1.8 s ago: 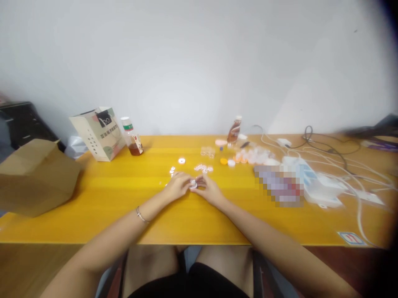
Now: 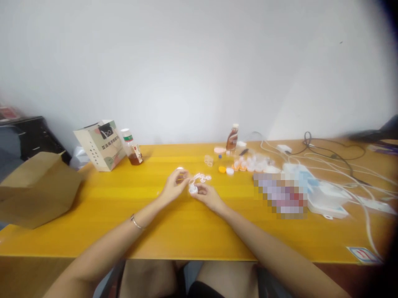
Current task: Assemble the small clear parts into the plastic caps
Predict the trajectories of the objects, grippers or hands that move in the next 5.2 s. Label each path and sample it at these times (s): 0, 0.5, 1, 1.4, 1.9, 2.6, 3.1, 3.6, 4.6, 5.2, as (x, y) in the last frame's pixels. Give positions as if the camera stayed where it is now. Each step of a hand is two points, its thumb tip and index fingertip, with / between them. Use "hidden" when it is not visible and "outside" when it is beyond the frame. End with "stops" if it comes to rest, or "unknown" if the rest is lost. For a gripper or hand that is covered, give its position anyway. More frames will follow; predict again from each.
clear plastic cap: (185, 178) (182, 180) (189, 186) (189, 187) (188, 188) (189, 187) (190, 187) stops
left hand: (188, 179)/(187, 173) (186, 183)/(186, 177) (189, 187)/(189, 181) (190, 188)/(190, 182) (188, 188)/(190, 183) (190, 186)/(187, 185) (186, 186)/(188, 183) (191, 189)/(191, 181) (194, 192)/(194, 183) (191, 185)/(194, 181)
right hand: (191, 194)/(191, 187) (191, 194)/(191, 187) (191, 194)/(195, 184) (192, 195)/(198, 186) (191, 196)/(200, 189) (192, 195)/(202, 190) (195, 195)/(199, 190) (193, 192)/(201, 186) (198, 186)/(195, 188) (197, 184)/(193, 183)

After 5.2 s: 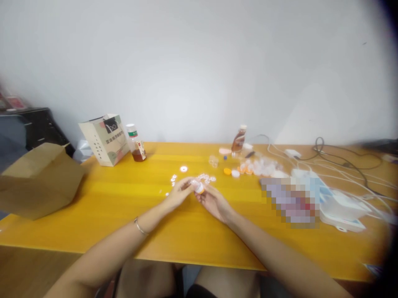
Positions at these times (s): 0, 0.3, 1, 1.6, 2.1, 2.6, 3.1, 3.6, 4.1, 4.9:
left hand: (197, 185)/(200, 181) (196, 184)/(195, 178) (196, 190)/(198, 181) (201, 191)/(200, 187) (201, 192)/(201, 188) (205, 191)/(204, 188) (205, 190)/(203, 187) (205, 189)/(203, 189) (202, 189)/(199, 184) (202, 188)/(200, 186)
right hand: (204, 185)/(200, 183) (203, 186)/(200, 180) (202, 187)/(198, 185) (205, 187)/(206, 189) (205, 189)/(205, 190) (208, 186)/(197, 189) (209, 184)/(195, 184) (210, 183)/(196, 183) (206, 182)/(200, 184) (205, 186)/(204, 183)

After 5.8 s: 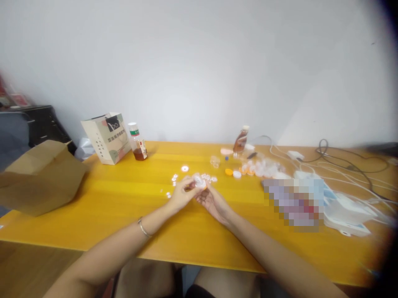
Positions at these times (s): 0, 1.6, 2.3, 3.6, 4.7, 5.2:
white gear assembly with orange base: (201, 183) hidden (246, 171) stops
white plastic disc: (185, 168) (185, 168) (185, 168) (185, 173) (194, 193) (193, 194)
left hand: (202, 188)/(201, 188) (204, 205)/(207, 198) (172, 172)/(175, 171) (182, 177)/(186, 174) (193, 193)/(194, 194) (171, 180)/(171, 181)

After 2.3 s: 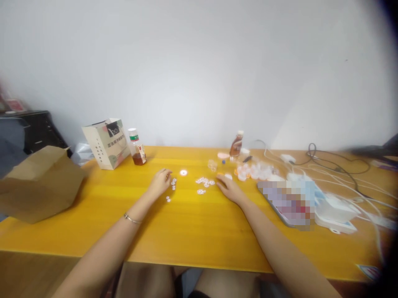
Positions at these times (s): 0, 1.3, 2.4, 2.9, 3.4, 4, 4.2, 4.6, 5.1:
white plastic disc: (183, 172) (184, 176) (193, 196) stops
left hand: (172, 176)/(174, 175) (181, 180)/(185, 177) (192, 197)/(194, 197) (170, 184)/(171, 185) (161, 193)/(161, 193) (164, 191)/(165, 192) (179, 192)/(179, 192) (190, 194)/(192, 195) (192, 195)/(192, 195)
right hand: (218, 183)/(215, 178) (217, 180)/(214, 178) (218, 181)/(215, 179) (218, 179)/(215, 178) (220, 178)/(216, 177) (216, 181)/(212, 179) (201, 194)/(197, 191) (196, 200)/(192, 199) (196, 201)/(191, 202)

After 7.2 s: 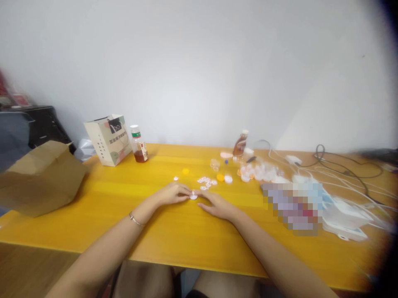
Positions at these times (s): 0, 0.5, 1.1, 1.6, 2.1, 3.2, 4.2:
white plastic disc: (193, 196) (194, 197) (194, 196) (198, 196) (199, 192) stops
left hand: (188, 198)/(195, 197) (192, 198)/(195, 198) (194, 193)/(194, 195) (198, 195)/(200, 195) (175, 184)/(175, 185) (174, 186)/(177, 189) (198, 194)/(201, 194)
right hand: (201, 204)/(194, 194) (200, 204)/(192, 197) (200, 200)/(195, 196) (200, 196)/(202, 191) stops

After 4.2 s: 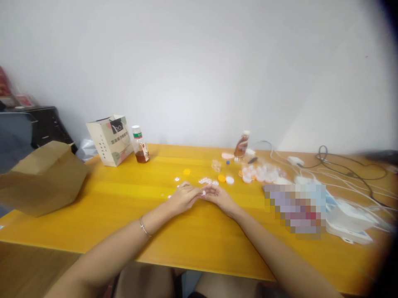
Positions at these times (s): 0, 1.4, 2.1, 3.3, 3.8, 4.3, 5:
left hand: (200, 195)/(202, 195) (178, 187)/(179, 189) (197, 196)/(196, 195) (196, 199)/(200, 197) (197, 199)/(200, 190) (198, 195)/(200, 193) (196, 198)/(196, 199)

